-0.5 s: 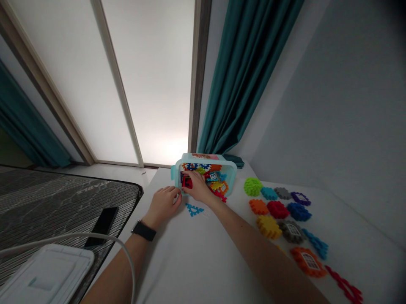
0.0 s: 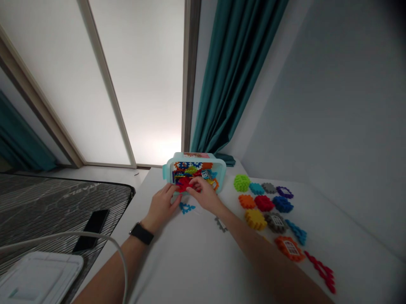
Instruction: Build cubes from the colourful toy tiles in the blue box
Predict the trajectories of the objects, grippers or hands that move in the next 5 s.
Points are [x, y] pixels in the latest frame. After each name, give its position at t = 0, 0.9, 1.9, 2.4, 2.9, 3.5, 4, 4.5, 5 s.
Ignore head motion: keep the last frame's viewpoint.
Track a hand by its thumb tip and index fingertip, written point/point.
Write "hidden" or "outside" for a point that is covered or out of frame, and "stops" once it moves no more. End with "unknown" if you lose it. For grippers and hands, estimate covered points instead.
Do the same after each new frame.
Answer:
red square window tile: [183, 184] [201, 203] [208, 208] [203, 206] stops
left hand: [181, 196]/[181, 192] [199, 212]/[198, 198] [200, 215]/[200, 206] [200, 213]/[199, 201] [200, 214]/[200, 200] [200, 214]/[200, 199] [200, 214]/[199, 199] [204, 217]/[202, 203] [199, 204]/[198, 204]
right hand: [187, 188]/[190, 187] [211, 207]/[208, 197] [215, 205]/[209, 201] [211, 213]/[206, 199] [208, 216]/[207, 198] [207, 215]/[207, 198] [208, 214]/[208, 196] [214, 212]/[206, 208] [207, 209]/[208, 212]

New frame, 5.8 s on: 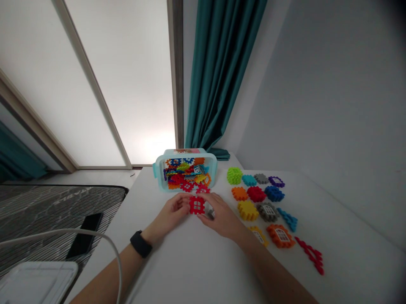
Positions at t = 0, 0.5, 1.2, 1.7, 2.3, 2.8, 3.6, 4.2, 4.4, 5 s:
red square window tile: [197, 205] [197, 204] [231, 204] [260, 190] [258, 190] stops
left hand: [191, 206]/[193, 198] [192, 202]/[191, 200] [203, 217]/[210, 209] [232, 209]/[239, 204] [227, 205]/[232, 203] [226, 204]/[230, 202] [207, 201]/[210, 202] [186, 205]/[189, 204] [182, 203]/[186, 202] [175, 200]/[179, 199]
right hand: [200, 215]/[196, 197] [201, 212]/[195, 202] [237, 213]/[232, 198] [268, 198]/[265, 183] [264, 196]/[260, 180] [264, 198]/[259, 181] [234, 205]/[226, 195] [202, 210]/[196, 206] [202, 210]/[195, 206] [203, 215]/[196, 208]

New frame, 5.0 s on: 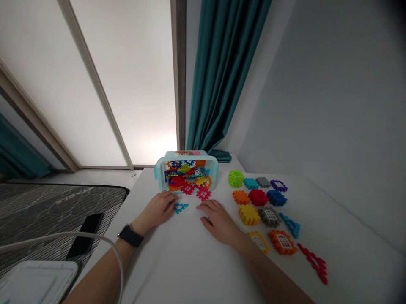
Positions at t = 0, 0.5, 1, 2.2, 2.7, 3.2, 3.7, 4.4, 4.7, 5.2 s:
red square window tile: [188, 188] [188, 188] [188, 189] [198, 210] [196, 211] [194, 208] [194, 205] [199, 217] [195, 208] [196, 210]
left hand: [175, 203]/[180, 202] [187, 211]/[190, 200] [186, 208]/[190, 196] [192, 219]/[194, 205] [195, 222]/[193, 203] [194, 218]/[191, 202] [193, 215]/[189, 202] [196, 226]/[196, 210] [192, 218]/[190, 203] [193, 219]/[191, 204]
right hand: [204, 219]/[196, 211] [204, 219]/[196, 212] [204, 219]/[197, 212] [207, 214]/[201, 214] [206, 215]/[198, 203] [199, 218]/[198, 195] [204, 210]/[204, 192] [204, 211]/[202, 193] [200, 220]/[198, 199] [200, 220]/[198, 200]

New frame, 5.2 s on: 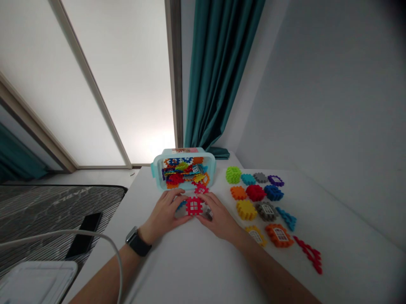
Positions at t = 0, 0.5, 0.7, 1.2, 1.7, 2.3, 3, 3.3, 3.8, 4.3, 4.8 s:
red square window tile: [194, 206] [194, 205] [195, 206] [197, 201] [196, 203] [197, 206] [198, 202] [209, 200] [254, 191] [256, 190] [258, 190]
left hand: [191, 216]/[189, 201] [190, 214]/[189, 200] [191, 214]/[191, 201] [192, 206]/[191, 212] [191, 204]/[193, 201] [192, 217]/[191, 197] [194, 212]/[194, 197] [206, 209]/[205, 196] [238, 202]/[239, 192] [237, 201]/[240, 196] [235, 200]/[238, 196]
right hand: [198, 216]/[195, 196] [199, 215]/[194, 198] [200, 214]/[194, 202] [201, 203]/[201, 212] [202, 201]/[203, 213] [201, 217]/[199, 198] [204, 210]/[199, 194] [213, 208]/[209, 194] [257, 200]/[253, 188] [264, 197]/[258, 189] [265, 194]/[258, 189]

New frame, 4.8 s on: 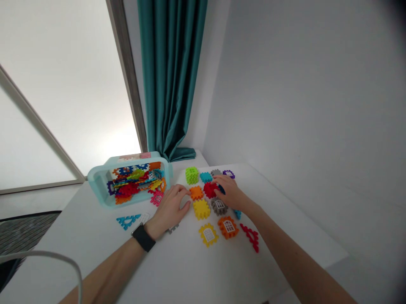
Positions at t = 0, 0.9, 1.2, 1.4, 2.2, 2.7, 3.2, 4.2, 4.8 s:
red square window tile: [157, 198] [157, 198] [157, 198] [157, 198] [155, 201] [141, 217] stops
left hand: [188, 203]/[191, 198] [122, 217]/[129, 208] [124, 218]/[129, 212] [124, 221]/[129, 216] [125, 219]/[129, 216] [138, 230]/[135, 208] stops
right hand: [217, 190]/[211, 186] [160, 224]/[148, 219] [160, 229]/[149, 222] [162, 224]/[152, 217] [160, 207]/[151, 202] [148, 217]/[139, 213] [148, 222]/[138, 208] [145, 226]/[141, 203] [147, 225]/[142, 201]

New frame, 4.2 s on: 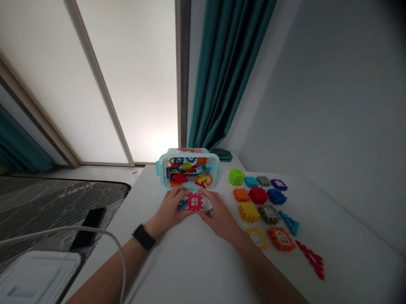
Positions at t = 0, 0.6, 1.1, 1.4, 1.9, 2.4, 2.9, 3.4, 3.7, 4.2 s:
left hand: [193, 211]/[192, 196] [194, 211]/[192, 195] [194, 211]/[192, 195] [192, 210]/[192, 195] [193, 209]/[193, 194] [189, 201]/[192, 199] [194, 209]/[194, 195] [192, 208]/[191, 198] [191, 205]/[193, 195] [194, 211]/[194, 196]
right hand: [200, 211]/[199, 190] [201, 211]/[200, 189] [201, 211]/[200, 189] [201, 211]/[200, 189] [204, 209]/[198, 202] [204, 200]/[205, 206] [203, 200]/[204, 206] [206, 205]/[199, 199] [205, 201]/[203, 201] [205, 201]/[202, 192]

